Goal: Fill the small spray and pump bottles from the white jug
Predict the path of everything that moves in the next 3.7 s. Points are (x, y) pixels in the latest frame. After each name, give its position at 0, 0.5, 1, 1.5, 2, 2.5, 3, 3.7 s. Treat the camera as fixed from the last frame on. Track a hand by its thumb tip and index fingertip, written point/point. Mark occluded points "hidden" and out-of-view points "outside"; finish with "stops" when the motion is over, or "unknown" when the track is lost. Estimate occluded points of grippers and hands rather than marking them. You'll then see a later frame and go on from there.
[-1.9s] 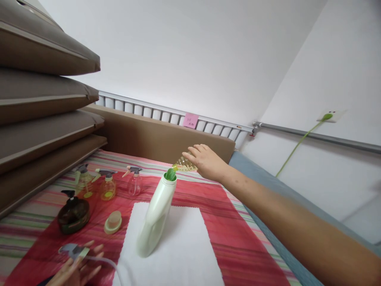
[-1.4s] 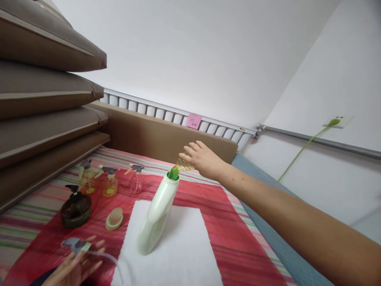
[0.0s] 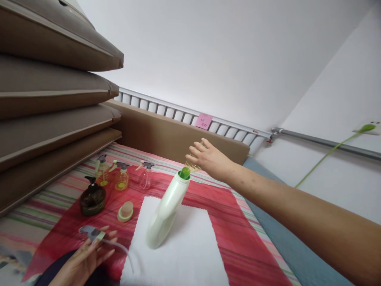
ribbed yellow-green clear bottle: (195, 162) (195, 162) (195, 162) (221, 196) (198, 261) (196, 263) (187, 281) outside
grey spray head with dip tube: (93, 234) (93, 233) (93, 234) (87, 232) (132, 185) (153, 198) (198, 253) (218, 263)
left hand: (97, 239)/(106, 232) (97, 239)/(107, 233) (98, 239)/(106, 230) (93, 232)/(103, 224) (163, 203)/(162, 180) (187, 223)/(184, 196) (200, 268)/(198, 241) (210, 282)/(205, 255)
right hand: (201, 162)/(188, 157) (201, 162)/(188, 156) (201, 162)/(189, 157) (217, 204)/(220, 181) outside/(199, 235) outside/(198, 237) outside/(187, 245) outside/(184, 252)

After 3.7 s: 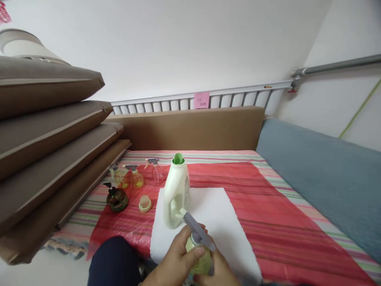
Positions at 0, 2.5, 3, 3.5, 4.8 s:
grey spray head with dip tube: (196, 229) hidden (173, 155) stops

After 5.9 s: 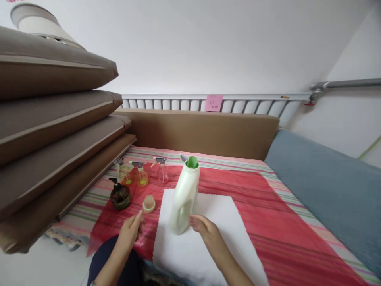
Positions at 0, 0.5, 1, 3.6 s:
white detergent jug with green spout: (185, 197) (184, 194) (201, 197) (255, 220)
ribbed yellow-green clear bottle: hidden hidden (189, 176) (181, 217)
grey spray head with dip tube: (184, 158) (184, 158) (184, 158) (177, 195)
left hand: (144, 210)/(144, 225) (144, 212)/(140, 204) (140, 220)/(138, 212) (185, 205)/(183, 200)
right hand: (195, 216)/(188, 217) (170, 205)/(173, 201) (208, 192)/(203, 203) (205, 224)/(202, 210)

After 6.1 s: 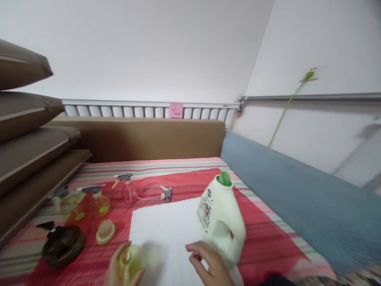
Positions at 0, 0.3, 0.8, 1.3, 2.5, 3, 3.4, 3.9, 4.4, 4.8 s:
white detergent jug with green spout: (221, 220) (221, 220) (221, 217) (239, 224) (239, 227) stops
ribbed yellow-green clear bottle: (133, 263) (156, 249) (162, 232) (170, 226) (173, 229) (174, 229) (174, 229) (172, 228) stops
left hand: (140, 263)/(128, 245) (164, 251)/(152, 231) (169, 236)/(160, 218) (176, 230)/(167, 215) (179, 237)/(169, 217) stops
right hand: (191, 257)/(186, 251) (248, 245)/(250, 232) (226, 223)/(230, 228) (241, 213)/(240, 207) (228, 219)/(229, 209) (226, 219)/(227, 208) (225, 218)/(225, 207) (226, 216)/(226, 208) (246, 220)/(236, 206) (251, 218)/(242, 205)

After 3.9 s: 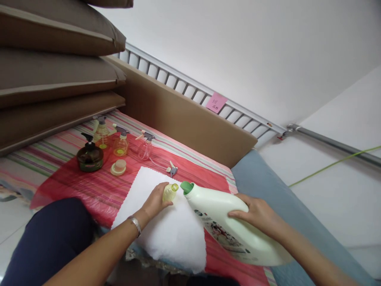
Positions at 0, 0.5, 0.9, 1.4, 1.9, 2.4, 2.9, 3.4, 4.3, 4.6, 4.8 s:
white detergent jug with green spout: (232, 223) (230, 221) (232, 224) (226, 230) (232, 226) (230, 223) (233, 223) stops
right hand: (229, 210)/(229, 205) (245, 223)/(239, 208) (252, 223)/(246, 210) (234, 224)/(230, 213) (227, 214)/(226, 208) (223, 209)/(223, 203) (224, 208)/(225, 201) (223, 206)/(225, 199) stops

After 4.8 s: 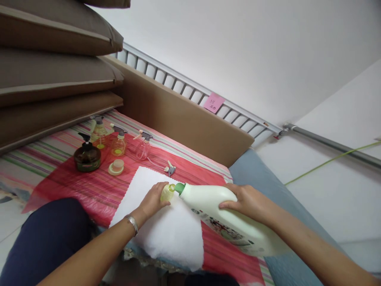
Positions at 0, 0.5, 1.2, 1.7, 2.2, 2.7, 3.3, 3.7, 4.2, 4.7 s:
white detergent jug with green spout: (229, 218) (229, 217) (229, 217) (230, 218) (230, 217) (230, 217) (230, 218) (230, 217) (225, 221) (220, 210)
ribbed yellow-green clear bottle: (167, 194) (167, 194) (167, 194) (167, 194) (167, 194) (167, 194) (167, 194) (167, 194) (166, 193) (163, 185)
left hand: (168, 203)/(170, 183) (169, 203)/(170, 184) (168, 203)/(170, 184) (168, 203)/(170, 183) (169, 203)/(170, 184) (168, 203)/(170, 184) (169, 203)/(170, 184) (169, 203)/(170, 184) (168, 202)/(168, 182) (168, 187)/(164, 174)
right hand: (219, 203)/(222, 196) (219, 202)/(222, 195) (219, 202)/(223, 196) (219, 202)/(223, 196) (219, 202)/(222, 195) (219, 203)/(223, 195) (219, 202)/(223, 195) (219, 202)/(223, 196) (219, 207)/(220, 200) (238, 210)/(238, 213)

